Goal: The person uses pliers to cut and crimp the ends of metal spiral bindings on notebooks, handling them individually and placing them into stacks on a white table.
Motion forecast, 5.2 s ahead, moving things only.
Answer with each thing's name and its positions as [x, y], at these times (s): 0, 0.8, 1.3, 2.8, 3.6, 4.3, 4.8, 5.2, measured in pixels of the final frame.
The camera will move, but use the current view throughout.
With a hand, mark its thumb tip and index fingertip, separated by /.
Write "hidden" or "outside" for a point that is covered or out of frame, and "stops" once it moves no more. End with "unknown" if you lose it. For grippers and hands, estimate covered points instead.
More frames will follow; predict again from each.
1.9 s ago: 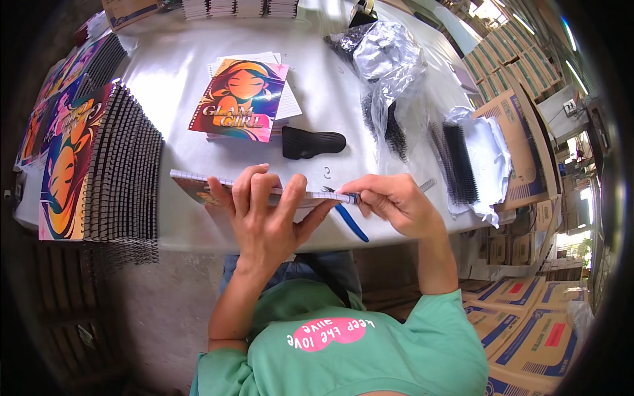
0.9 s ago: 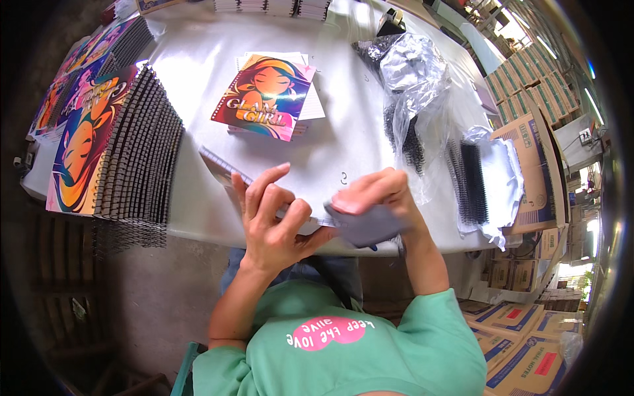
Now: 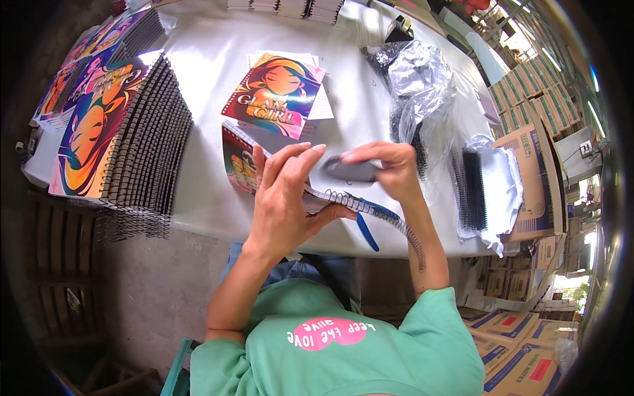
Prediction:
Glam Girl notebook: [282, 183] [296, 181] [294, 177] [305, 210] [313, 197] [301, 189] [290, 184] [292, 194]
black rubber pad: [351, 169] [363, 178] [351, 147] [355, 193] [323, 171] [292, 144] stops
black spiral coil: [384, 214] [387, 199] [389, 176] [370, 223] [360, 200] [367, 181] [359, 172] [368, 177]
left hand: [351, 212]/[322, 148] [324, 193]/[279, 162] [320, 179]/[305, 173] [313, 215]/[281, 188] [313, 199]/[288, 174] [300, 190]/[280, 185] [299, 181]/[275, 172] [300, 193]/[274, 185]
right hand: [360, 164]/[348, 160] [357, 166]/[351, 164] [341, 178]/[366, 146] [368, 204]/[364, 197] [351, 174]/[340, 168] [342, 189]/[342, 146] [309, 188]/[313, 175] [315, 188]/[311, 175]

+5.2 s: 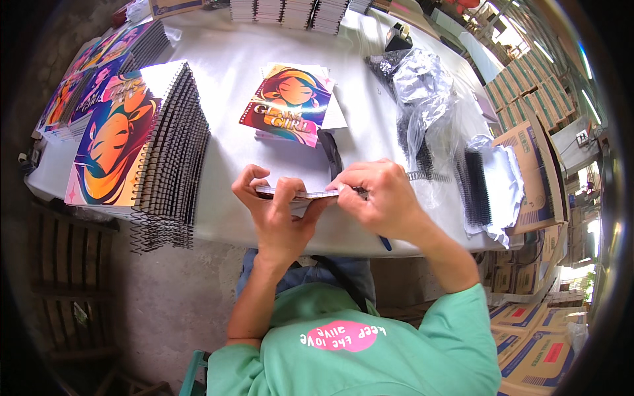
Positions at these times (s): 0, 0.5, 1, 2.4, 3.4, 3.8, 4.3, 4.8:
Glam Girl notebook: [317, 198] [329, 203] [334, 199] [343, 198] [329, 166] [333, 159] [319, 169] [112, 141]
black rubber pad: [331, 152] [333, 152] [382, 175] [348, 146] [359, 157] stops
blue-handled pliers: [384, 241] [384, 241] [384, 241] [384, 241] [374, 224] [342, 222] [372, 223] [382, 210]
black spiral coil: [386, 178] [386, 219] [382, 209] [356, 184] [332, 149] [337, 145] [327, 135] [46, 95]
left hand: [323, 197]/[302, 190] [330, 211]/[307, 176] [330, 198]/[308, 177] [326, 180]/[290, 151] [298, 181]/[291, 158] [290, 188]/[292, 161] [255, 169]/[248, 147] [32, 228]/[16, 199]
right hand: [340, 191]/[334, 180] [342, 174]/[342, 164] [356, 186]/[346, 172] [346, 161]/[336, 146] [360, 239]/[372, 200] [330, 242]/[327, 203] [368, 237]/[369, 208] [303, 31]/outside

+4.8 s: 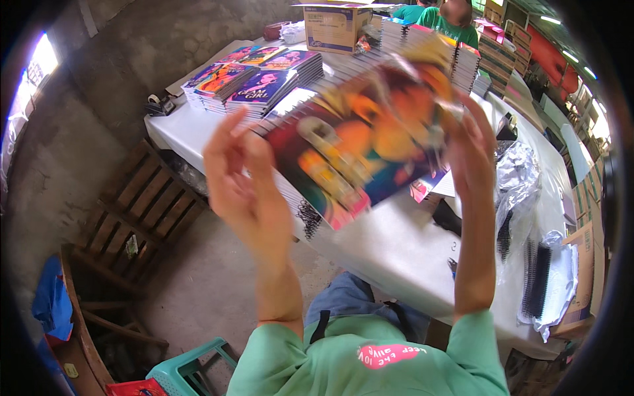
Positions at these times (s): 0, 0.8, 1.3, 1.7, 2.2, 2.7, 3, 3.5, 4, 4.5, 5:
Glam Girl notebook: [357, 134] [303, 124] stops
Glam Girl notebook: [428, 181] [428, 181] [424, 166] [447, 169] [469, 166] [484, 169] [492, 170] [416, 234] [408, 238] [426, 245] [427, 235]
Glam Girl cover sheet: hidden hidden hidden hidden hidden [424, 143] [397, 144] stops
black spiral coil: [337, 84] [266, 112] hidden hidden hidden hidden hidden hidden hidden hidden hidden
left hand: [257, 138]/[244, 112] [209, 162]/[204, 143] [421, 171]/[392, 154] [419, 159]/[399, 142] [434, 160]/[436, 159] [403, 145]/[391, 136] [398, 158]/[391, 142] [373, 228]/[367, 208] [381, 241]/[359, 202] [428, 248]/[434, 233] [439, 256]/[452, 240]
right hand: [450, 120]/[452, 94] [391, 104]/[403, 92] [438, 169]/[440, 177] [457, 172]/[458, 165] [481, 182]/[482, 169] [490, 178]/[494, 173] [496, 199]/[506, 191] [435, 264]/[450, 241] [422, 259]/[440, 236] [435, 275]/[449, 254] [538, 246]/[542, 234]

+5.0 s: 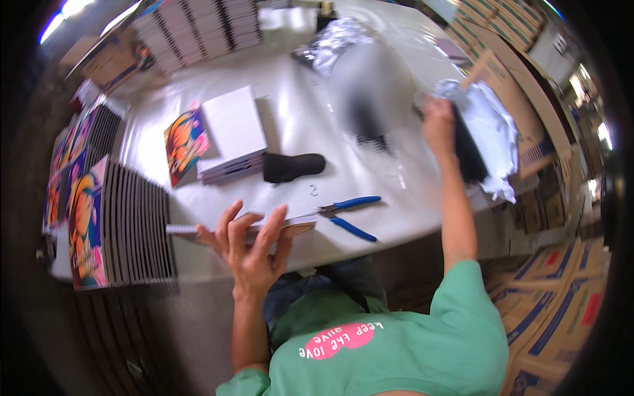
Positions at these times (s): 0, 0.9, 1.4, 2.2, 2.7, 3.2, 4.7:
black rubber pad: [293, 166] [293, 166] [293, 166] [362, 240] [348, 245] [313, 175] [261, 169]
black spiral coil: [428, 117] [347, 220] [357, 218] hidden hidden [330, 216] [272, 221]
left hand: [286, 230]/[282, 210] [308, 225]/[290, 217] [298, 223]/[266, 218] [308, 228]/[264, 230] [310, 234]/[265, 230] [282, 231]/[227, 217] [248, 233]/[190, 215]
right hand: [430, 109]/[425, 95] [330, 227]/[323, 216] [336, 220]/[329, 205] [334, 215]/[320, 211] [331, 216]/[318, 212] [308, 197]/[289, 195] [240, 200]/[214, 198]

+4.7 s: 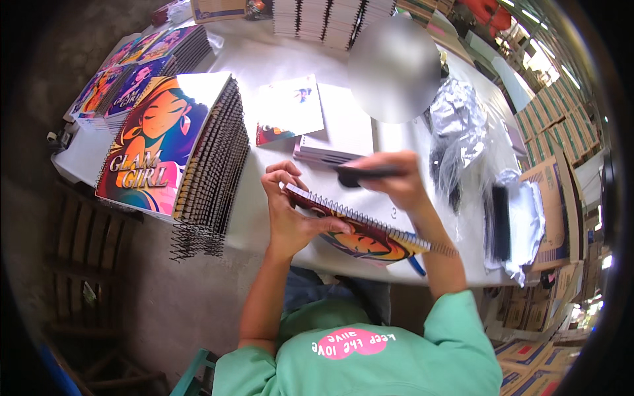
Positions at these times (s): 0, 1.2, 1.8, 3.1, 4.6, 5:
Glam Girl notebook: [355, 230] [347, 185] [355, 186] [223, 21] [168, 128] [168, 128]
Glam Girl cover sheet: [288, 109] [288, 109] [288, 109] [288, 109] [339, 105] [350, 120]
blue-handled pliers: [415, 263] [368, 242] [365, 246] [434, 245] stops
black spiral coil: [378, 225] [343, 168] [349, 170] [259, 112] [210, 135] [210, 135]
left hand: [348, 226]/[291, 183] [322, 213]/[316, 193] [323, 216]/[328, 196] [67, 209]/[73, 179] [343, 230]/[316, 176] [341, 148]/[305, 124]
right hand: [361, 194]/[346, 181] [357, 262]/[360, 235] [352, 266]/[354, 234] [112, 17]/[93, 21] [352, 106]/[371, 94] [365, 122]/[366, 122]

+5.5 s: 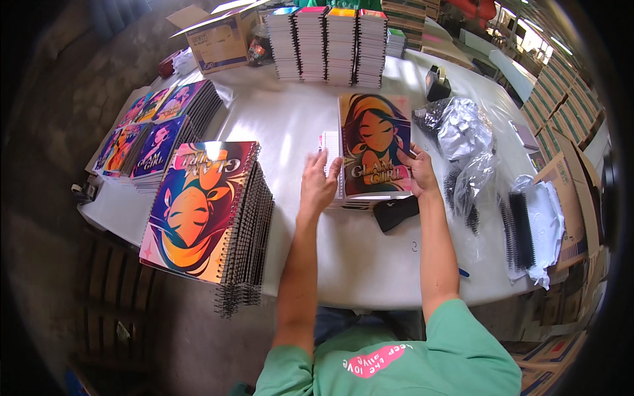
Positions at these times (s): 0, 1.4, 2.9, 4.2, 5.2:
punched notebook page block: [374, 147] [440, 167] [411, 281] [404, 269] [400, 269]
Glam Girl cover sheet: [376, 144] [412, 149] hidden [327, 251] [325, 252]
Glam Girl cover sheet: hidden [346, 152] [373, 185] stops
left hand: [336, 158]/[326, 150] [325, 154]/[321, 160] [414, 280]/[402, 281] [436, 273]/[409, 265] [428, 272]/[408, 254]
right hand: [397, 151]/[398, 142] [426, 162]/[436, 155] [477, 260]/[479, 253] [453, 269]/[452, 257] [453, 273]/[451, 262]

